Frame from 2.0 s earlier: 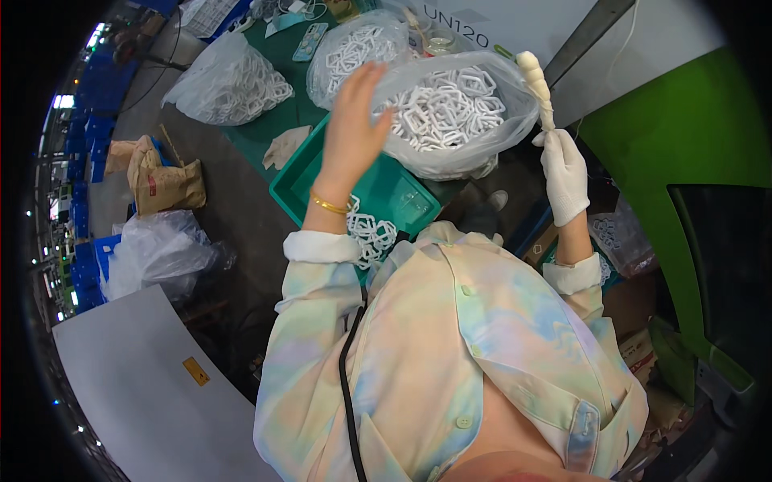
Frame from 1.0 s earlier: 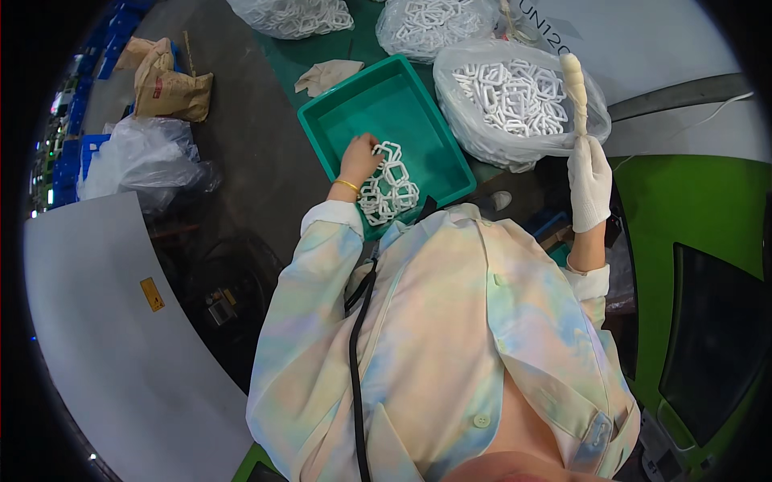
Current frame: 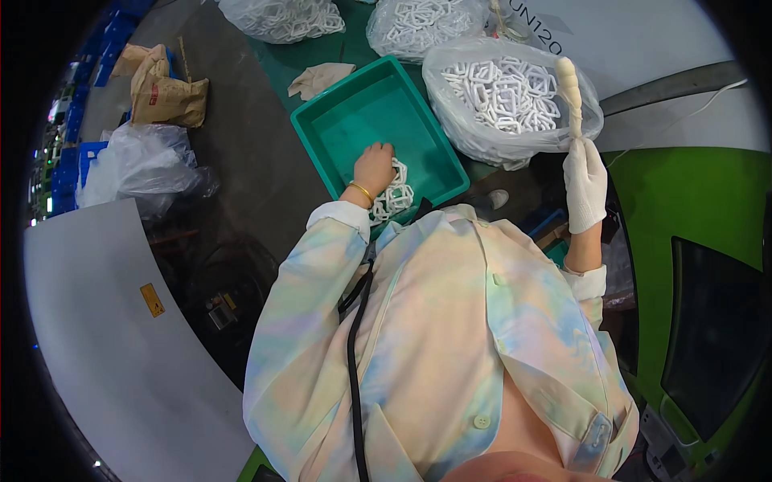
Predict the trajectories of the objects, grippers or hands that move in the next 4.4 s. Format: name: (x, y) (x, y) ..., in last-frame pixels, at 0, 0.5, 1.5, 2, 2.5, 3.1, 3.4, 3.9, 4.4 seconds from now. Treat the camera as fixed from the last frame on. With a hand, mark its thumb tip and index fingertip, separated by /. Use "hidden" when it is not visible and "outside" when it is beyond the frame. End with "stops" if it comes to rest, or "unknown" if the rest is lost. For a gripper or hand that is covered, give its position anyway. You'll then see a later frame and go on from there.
cloth-wrapped wooden stick: (573, 99) (532, 100) (479, 77) (480, 91) (508, 100) (547, 79) (504, 86) (528, 89) (557, 98)
bunch of white plastic rings: (396, 169) (386, 123) (477, 120) (483, 132) (479, 123) (478, 129) (474, 129) (472, 115) (476, 102)
left hand: (389, 168)/(389, 154) (384, 133)/(385, 120) (479, 117)/(490, 108) (472, 120)/(479, 107) (489, 126)/(496, 129) (494, 119)/(514, 117) (489, 118)/(505, 112) (476, 116)/(488, 101) (477, 105)/(490, 80)
right hand: (575, 140)/(561, 146) (542, 146)/(534, 149) (474, 142)/(492, 128) (485, 142)/(495, 134) (521, 150)/(519, 150) (524, 127)/(534, 120) (504, 135)/(522, 126) (530, 137)/(535, 136) (564, 143)/(559, 148)

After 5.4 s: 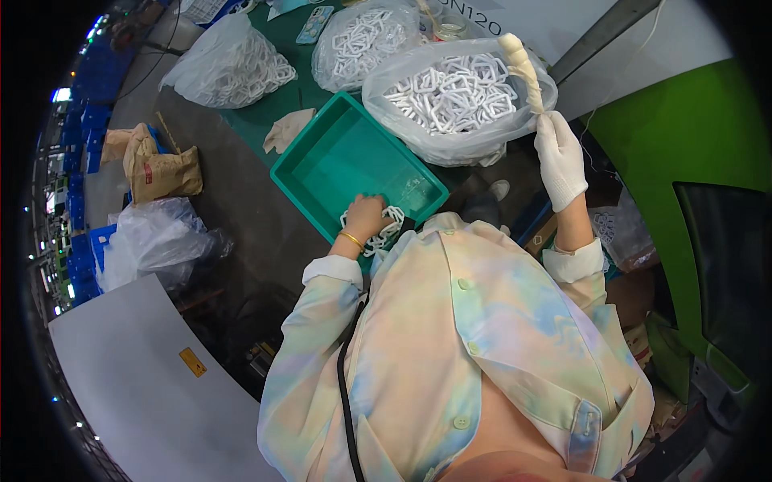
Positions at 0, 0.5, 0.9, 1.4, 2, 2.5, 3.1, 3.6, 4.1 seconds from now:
cloth-wrapped wooden stick: (527, 74) (517, 73) (512, 72) (503, 71) (413, 111) (422, 106) (422, 101) (421, 105) (422, 133)
bunch of white plastic rings: (390, 218) (394, 216) (396, 214) (392, 208) (419, 166) (398, 141) (405, 137) (437, 140) (418, 141)
left hand: (390, 218)/(381, 208) (393, 222)/(389, 215) (391, 220)/(392, 206) (390, 211)/(387, 204) (422, 170)/(423, 152) (400, 132)/(405, 122) (403, 114)/(423, 108) (428, 140)/(431, 125) (417, 124)/(430, 121)
right hand: (540, 118)/(533, 129) (531, 117)/(523, 129) (529, 114)/(522, 126) (522, 113)/(514, 124) (435, 155)/(439, 148) (448, 152)/(439, 150) (435, 157)/(442, 143) (438, 157)/(450, 146) (465, 158)/(465, 150)

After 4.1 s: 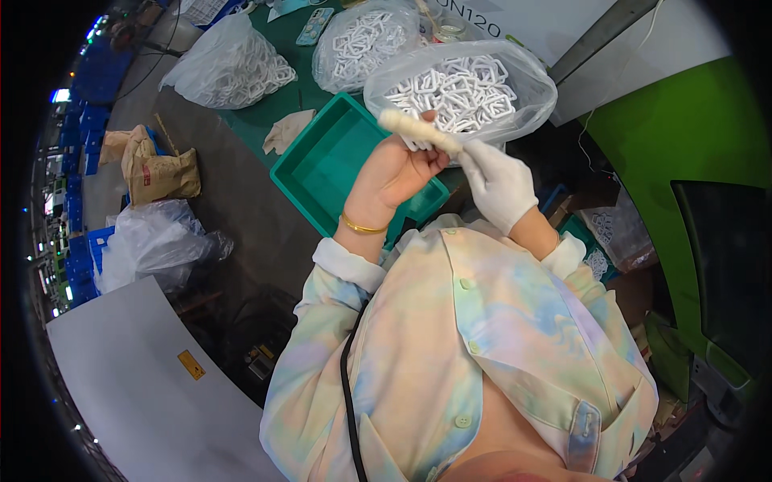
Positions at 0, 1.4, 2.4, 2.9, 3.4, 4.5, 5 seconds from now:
cloth-wrapped wooden stick: (423, 133) (461, 76) (421, 134) (445, 112) (537, 71) (505, 75) (491, 78)
bunch of white plastic rings: (419, 141) (428, 138) (425, 128) (415, 136) (449, 78) hidden hidden
bunch of white plastic rings: hidden hidden hidden hidden hidden (374, 236) (366, 198)
left hand: (419, 124)/(431, 121) (429, 130)/(441, 117) (415, 129)/(425, 111) (417, 128)/(429, 112) (444, 77)/(448, 50) (369, 239)/(363, 232) (361, 203)/(357, 192)
right hand: (466, 157)/(465, 150) (453, 138)/(473, 128) (461, 158)/(461, 166) (482, 140)/(480, 140) (549, 111)/(540, 124) (525, 113)/(517, 127) (512, 115)/(506, 129)

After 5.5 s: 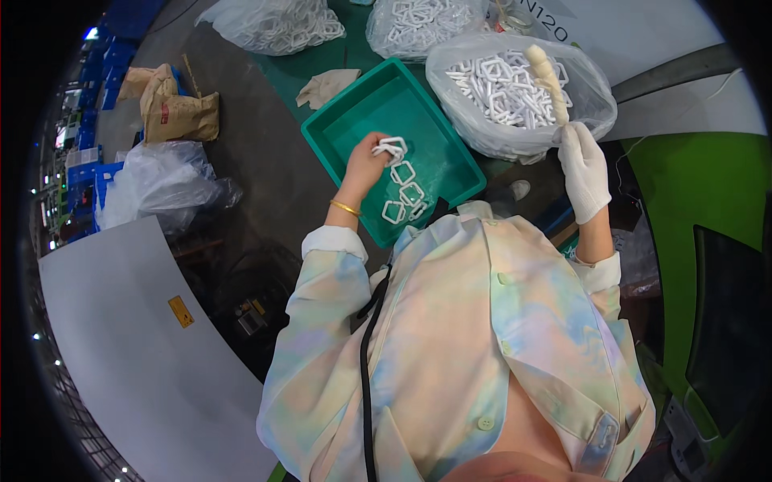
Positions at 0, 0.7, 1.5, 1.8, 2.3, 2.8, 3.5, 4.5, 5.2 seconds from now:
cloth-wrapped wooden stick: (551, 83) (468, 90) (489, 93) (490, 72) (475, 82) (468, 119) (465, 124) (499, 80) (506, 84)
bunch of white plastic rings: (390, 149) (465, 133) (435, 100) (480, 119) (475, 118) (442, 90) (439, 92) (464, 126) (471, 122)
left hand: (390, 153)/(391, 144) (454, 127)/(471, 103) (446, 74)/(458, 66) (482, 100)/(498, 94) (461, 112)/(482, 99) (454, 81)/(475, 74) (457, 82)/(489, 74) (496, 111)/(510, 86) (495, 107)/(511, 88)
right hand: (563, 127)/(555, 138) (487, 138)/(483, 126) (496, 154)/(500, 136) (484, 141)/(499, 120) (496, 142)/(504, 125) (507, 156)/(506, 154) (507, 156)/(505, 148) (499, 139)/(511, 129) (497, 143)/(513, 134)

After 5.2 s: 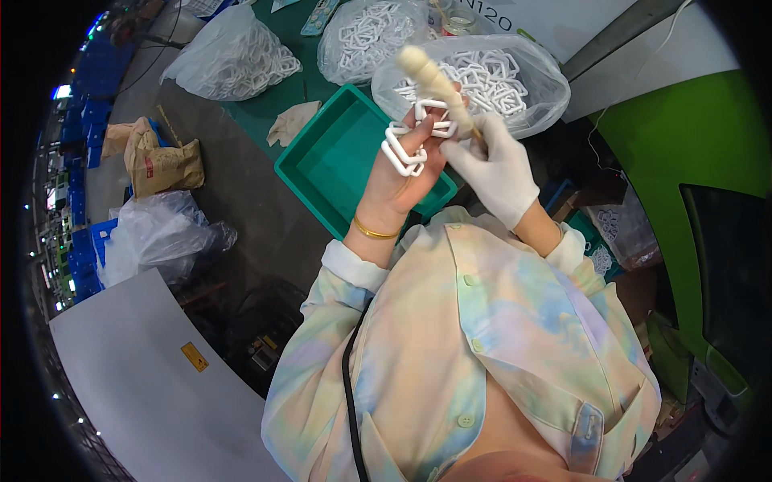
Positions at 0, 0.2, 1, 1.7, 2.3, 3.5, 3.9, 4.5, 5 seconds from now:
cloth-wrapped wooden stick: (443, 90) (411, 109) (429, 120) (449, 107) (553, 62) (544, 63) (553, 68) (533, 67) (518, 67)
bunch of white plastic rings: (415, 136) (426, 127) (414, 127) (428, 122) (467, 42) hidden hidden hidden hidden
bunch of white plastic rings: hidden hidden hidden (403, 213) (403, 213) (403, 213) (403, 213) (403, 213) (359, 224)
left hand: (433, 116)/(449, 93) (429, 124)/(439, 107) (425, 130)/(431, 86) (441, 114)/(448, 83) (468, 51)/(479, 25) (452, 76)/(449, 67) (471, 101)/(477, 87) (371, 186)/(365, 177) (369, 209)/(366, 205)
right hand: (445, 150)/(461, 137) (431, 162)/(447, 146) (466, 151)/(465, 162) (491, 139)/(492, 140) (560, 107)/(548, 118) (554, 110)/(543, 119) (562, 114)/(550, 123) (544, 111)/(535, 122) (534, 110)/(522, 124)

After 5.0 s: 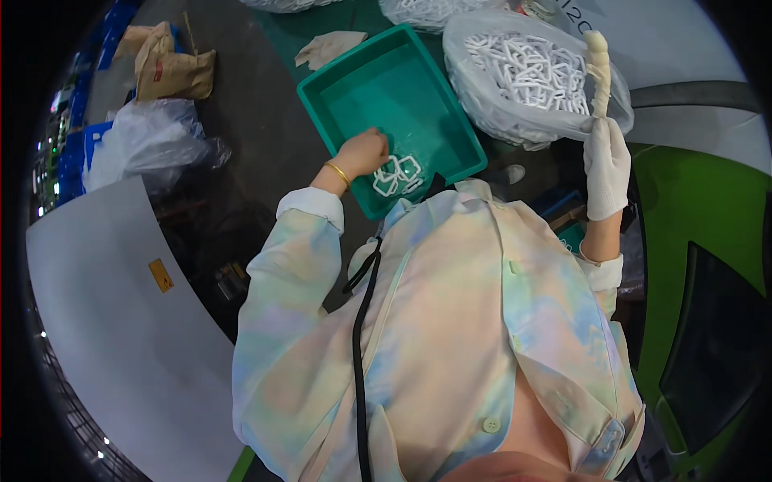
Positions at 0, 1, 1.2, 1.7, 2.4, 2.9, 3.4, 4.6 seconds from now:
cloth-wrapped wooden stick: (600, 75) (592, 73) (585, 70) (512, 66) (539, 73) (495, 72) (499, 72) (501, 96)
bunch of white plastic rings: (396, 174) (408, 175) (411, 162) (541, 115) (424, 178) (534, 123) (559, 125) (527, 57)
left hand: (384, 159)/(382, 153) (395, 162)/(396, 156) (394, 159)/(395, 152) (452, 115)/(459, 101) (401, 167)/(397, 157) (471, 119)/(486, 103) (474, 113)/(494, 90) (454, 56)/(472, 42)
right hand: (600, 120)/(582, 128) (594, 120)/(577, 127) (585, 118)/(571, 124) (517, 123)/(520, 112) (539, 123)/(537, 123) (507, 125)/(504, 120) (508, 128)/(498, 113) (517, 139)/(509, 133)

